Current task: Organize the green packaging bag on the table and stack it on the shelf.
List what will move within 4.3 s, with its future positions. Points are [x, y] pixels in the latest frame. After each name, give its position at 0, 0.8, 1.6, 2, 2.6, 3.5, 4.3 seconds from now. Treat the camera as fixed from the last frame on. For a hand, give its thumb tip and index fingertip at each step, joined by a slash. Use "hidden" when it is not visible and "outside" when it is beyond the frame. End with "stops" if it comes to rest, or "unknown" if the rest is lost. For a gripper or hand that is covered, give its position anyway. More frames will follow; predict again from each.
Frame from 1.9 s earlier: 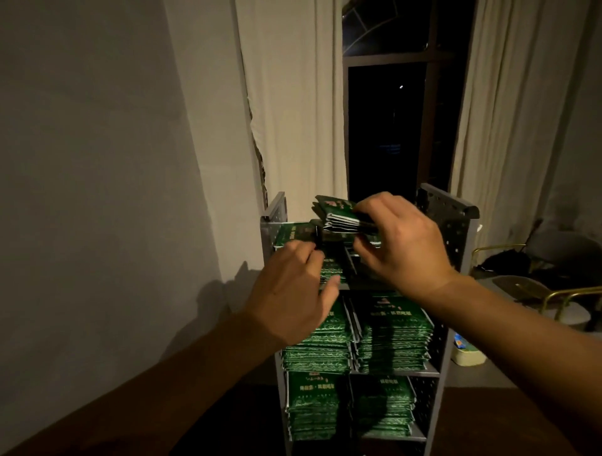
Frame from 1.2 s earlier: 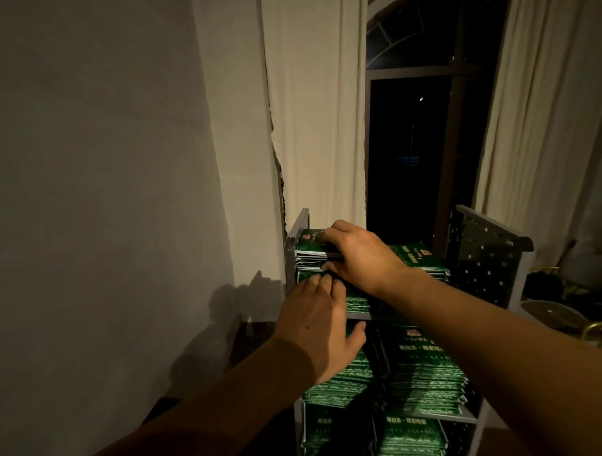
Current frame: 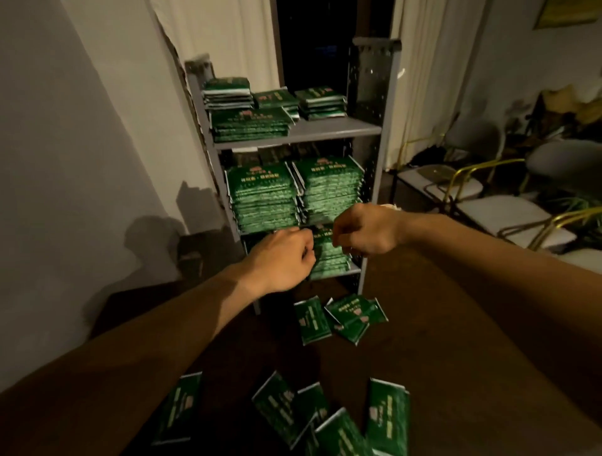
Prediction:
bunch of green packets: [342, 317] [342, 313] [342, 326] [326, 336] [321, 347] [324, 320] [335, 332]
left hand: [313, 248]/[310, 250] [334, 336]/[335, 324] [348, 336]/[332, 320] [324, 349]/[322, 336] [326, 363]/[315, 331] [300, 328]/[293, 320] [328, 351]/[322, 329]
right hand: [337, 237]/[338, 245] [379, 330]/[361, 304] [357, 319]/[349, 319] [344, 348]/[334, 335] [332, 321]/[345, 318] [348, 341]/[348, 338] [347, 348]/[342, 326]

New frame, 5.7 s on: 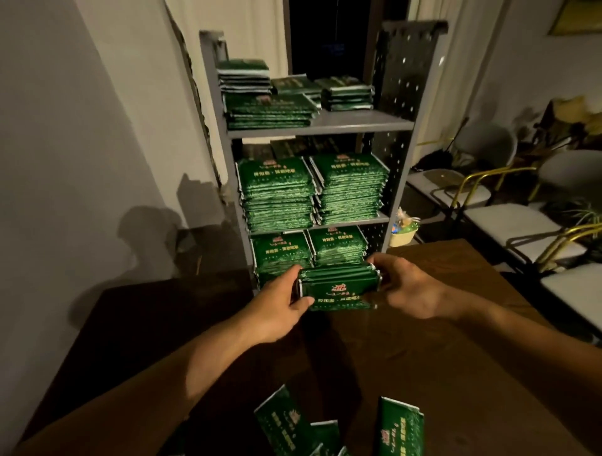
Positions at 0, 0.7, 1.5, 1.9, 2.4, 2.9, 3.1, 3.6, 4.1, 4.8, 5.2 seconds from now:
bunch of green packets: [339, 287] [339, 172] [338, 101] [343, 67] [301, 66] [290, 56] [289, 63] [289, 62] [292, 62] [292, 62] hidden
left hand: [312, 296]/[299, 258] [311, 173]/[284, 142] [312, 83]/[314, 81] [300, 24]/[311, 60] [321, 103]/[305, 108] [317, 107]/[306, 109] [317, 106]/[306, 110] [317, 105]/[309, 99] [329, 109]/[322, 113] [300, 289]/[306, 285] [297, 401]/[304, 388]
right hand: [364, 301]/[355, 275] [376, 181]/[371, 140] [391, 115]/[379, 65] [392, 71]/[396, 25] [332, 83]/[321, 57] [319, 65]/[309, 43] [316, 79]/[307, 56] [296, 87]/[297, 58] [349, 70]/[345, 83] [340, 288]/[330, 291] [347, 430]/[337, 412]

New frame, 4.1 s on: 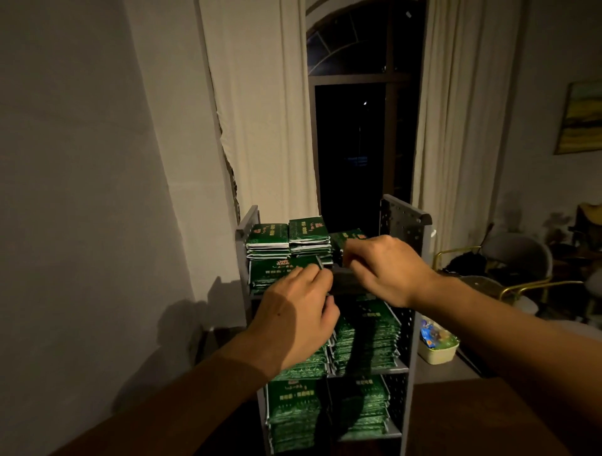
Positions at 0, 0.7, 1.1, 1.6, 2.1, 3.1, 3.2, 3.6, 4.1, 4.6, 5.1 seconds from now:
left hand: [334, 294]/[328, 293] outside outside outside outside outside outside outside outside outside outside
right hand: [349, 262]/[349, 265] outside outside outside outside outside outside outside outside outside outside

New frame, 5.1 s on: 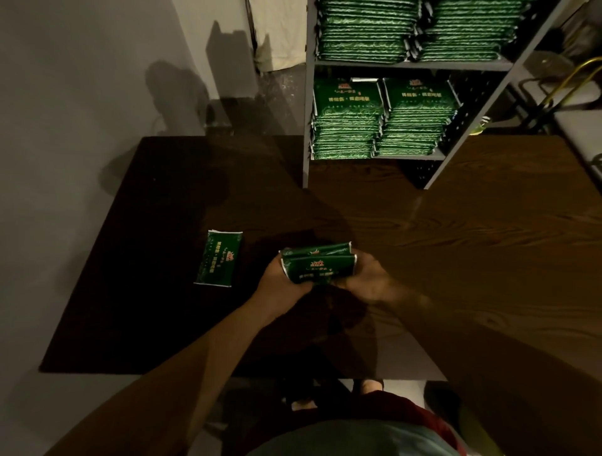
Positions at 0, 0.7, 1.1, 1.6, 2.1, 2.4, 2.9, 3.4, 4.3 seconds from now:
bunch of green packets: [318, 263] [326, 266] [332, 247] [354, 184] [416, 59] outside outside outside outside
left hand: [310, 284]/[305, 254] [311, 282]/[307, 264] [313, 257]/[313, 244] [320, 187]/[332, 172] [387, 73]/[378, 35] outside outside outside outside
right hand: [333, 285]/[329, 260] [339, 278]/[341, 258] [351, 255]/[349, 237] [390, 194]/[395, 176] [472, 56]/[466, 28] outside outside outside outside

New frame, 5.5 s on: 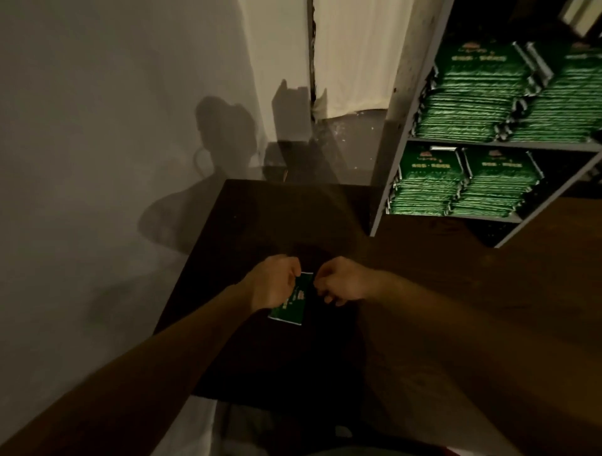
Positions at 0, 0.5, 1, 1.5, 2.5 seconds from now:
single green packet: [293, 299] [305, 296] [343, 265] [454, 199] outside
left hand: [289, 277]/[296, 275] [285, 309]/[282, 299] [331, 255]/[334, 245] [427, 189]/[442, 167] outside
right hand: [317, 284]/[314, 285] [303, 306]/[317, 296] [359, 269]/[354, 261] [477, 207]/[480, 182] outside

